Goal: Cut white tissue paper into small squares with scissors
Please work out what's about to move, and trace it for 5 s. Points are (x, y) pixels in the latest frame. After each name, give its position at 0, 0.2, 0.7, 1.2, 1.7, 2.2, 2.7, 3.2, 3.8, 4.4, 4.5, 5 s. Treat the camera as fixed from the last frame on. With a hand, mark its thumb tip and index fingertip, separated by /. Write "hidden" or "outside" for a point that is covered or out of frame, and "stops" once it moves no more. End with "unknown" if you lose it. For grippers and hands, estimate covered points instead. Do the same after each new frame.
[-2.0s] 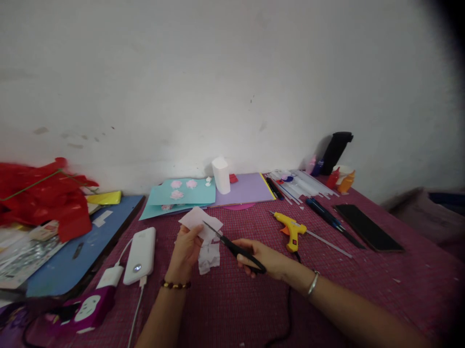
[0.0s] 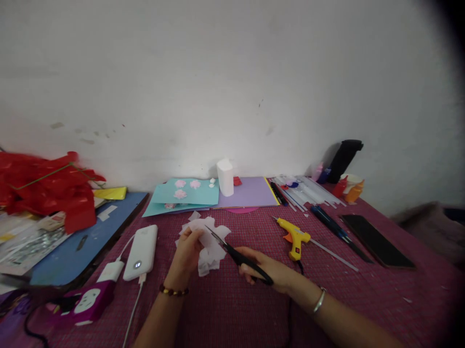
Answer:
small white tissue paper piece: (203, 232) (209, 234) (213, 240) (215, 243) (216, 241) (204, 245) (206, 249) (207, 241) (196, 235) (205, 246) stops
left hand: (206, 229)/(204, 225) (213, 232)/(212, 226) (215, 230)/(220, 232) (217, 231)/(220, 238) (218, 237)/(216, 232) (206, 246)/(210, 236) (208, 253)/(214, 244) (207, 245)/(211, 236) (192, 236)/(189, 235) (205, 243)/(202, 242) stops
right hand: (240, 269)/(230, 255) (241, 264)/(232, 258) (240, 262)/(232, 259) (238, 262)/(233, 261) (241, 255)/(237, 259) (244, 266)/(238, 269) (243, 269)/(237, 267) (240, 268)/(238, 266) (244, 268)/(238, 272) (239, 271)/(234, 270) stops

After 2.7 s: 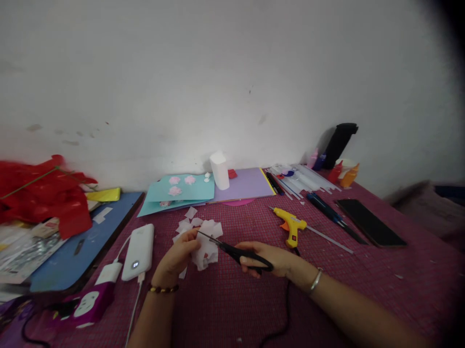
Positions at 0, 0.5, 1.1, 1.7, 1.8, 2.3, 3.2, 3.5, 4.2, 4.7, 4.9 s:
black-handled scissors: (235, 252) (236, 250) (233, 253) (233, 253) (233, 254) (233, 254) (234, 249) (232, 251) (230, 252) (232, 249) (240, 234)
small white tissue paper piece: (202, 245) (203, 237) (191, 232) (201, 241) (201, 241) (201, 240) (194, 227) (200, 231) (198, 230) (199, 235) (187, 231)
left hand: (204, 248)/(210, 239) (203, 241)/(206, 231) (187, 233)/(184, 232) (201, 238)/(198, 238) (201, 238)/(198, 238) (202, 236)/(198, 239) (193, 226)/(190, 228) (203, 232)/(200, 236) (203, 232)/(200, 221) (206, 236)/(202, 239) (196, 233)/(193, 229)
right hand: (239, 261)/(234, 259) (237, 260)/(236, 259) (240, 261)/(235, 265) (235, 264)/(232, 263) (234, 266)/(232, 262) (234, 266)/(230, 261) (237, 258)/(232, 258) (234, 262)/(230, 259) (233, 262)/(232, 263) (244, 250)/(232, 262) (248, 238)/(237, 247)

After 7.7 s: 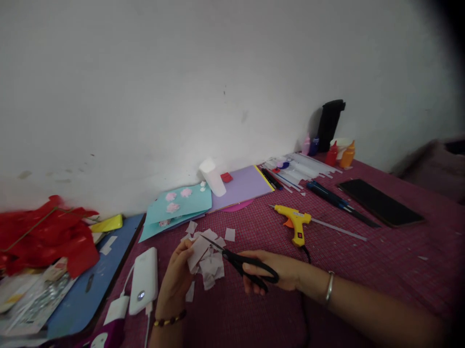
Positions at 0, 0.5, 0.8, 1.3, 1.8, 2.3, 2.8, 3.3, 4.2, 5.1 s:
black-handled scissors: (238, 262) (238, 259) (238, 260) (236, 266) (236, 262) (241, 256) (238, 266) (237, 263) (247, 231) (299, 241)
left hand: (197, 249)/(191, 255) (203, 249)/(197, 255) (199, 247)/(194, 252) (200, 244)/(201, 245) (205, 243)/(206, 245) (200, 249)/(196, 251) (203, 249)/(199, 254) (210, 247)/(206, 255) (193, 244)/(191, 235) (206, 233)/(207, 232)
right hand: (245, 267)/(235, 270) (241, 262)/(236, 267) (241, 266)/(234, 269) (240, 275)/(235, 277) (237, 271)/(234, 271) (242, 260)/(239, 264) (241, 274)/(240, 277) (236, 270)/(237, 272) (262, 240)/(246, 249) (308, 248)/(283, 247)

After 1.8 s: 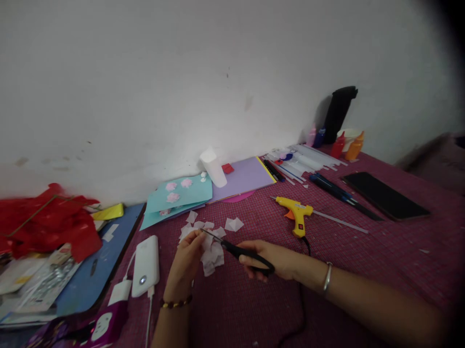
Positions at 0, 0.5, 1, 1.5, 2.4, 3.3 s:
black-handled scissors: (237, 251) (242, 246) (239, 255) (238, 252) (249, 221) (302, 232)
left hand: (206, 232)/(206, 234) (200, 238)/(196, 240) (204, 239)/(200, 242) (211, 236)/(206, 244) (194, 234)/(191, 224) (206, 223)/(207, 222)
right hand: (237, 259)/(234, 260) (243, 250)/(240, 253) (242, 263)/(240, 265) (237, 259)/(237, 261) (265, 230)/(247, 239) (311, 239)/(284, 238)

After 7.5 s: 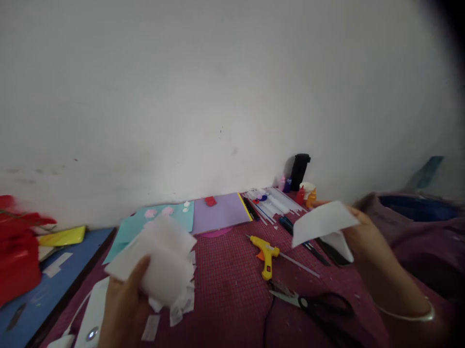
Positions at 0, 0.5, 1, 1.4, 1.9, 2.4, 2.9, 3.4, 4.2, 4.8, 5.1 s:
large white tissue paper sheet: (325, 225) (279, 251) (274, 264) (262, 282) (223, 274) (229, 296) (229, 287) (230, 309) (226, 297) stops
right hand: (322, 207)/(316, 205) (292, 236)/(283, 246) (282, 240)/(275, 250) (268, 260)/(260, 262) (237, 284)/(235, 281) (243, 279)/(241, 277) (244, 279)/(242, 274) (247, 285)/(242, 280) (244, 281)/(240, 278) (244, 279)/(239, 276) (244, 277)/(240, 274)

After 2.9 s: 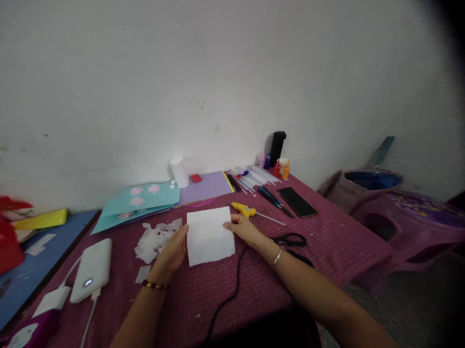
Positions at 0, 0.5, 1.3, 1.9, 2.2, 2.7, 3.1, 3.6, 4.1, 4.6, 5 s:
large white tissue paper sheet: (210, 235) (211, 250) (208, 242) (209, 240) (208, 242) (208, 237) (209, 232) (209, 231) (209, 231) (209, 231) (209, 242)
right hand: (222, 226)/(221, 226) (224, 228)/(221, 229) (222, 228)/(220, 228) (222, 227)/(219, 228) (222, 226)/(220, 228) (223, 224)/(219, 229) (220, 229)/(221, 229) (223, 223)/(226, 224) (224, 221)/(229, 224) (226, 220)/(230, 224) (225, 225)/(231, 230)

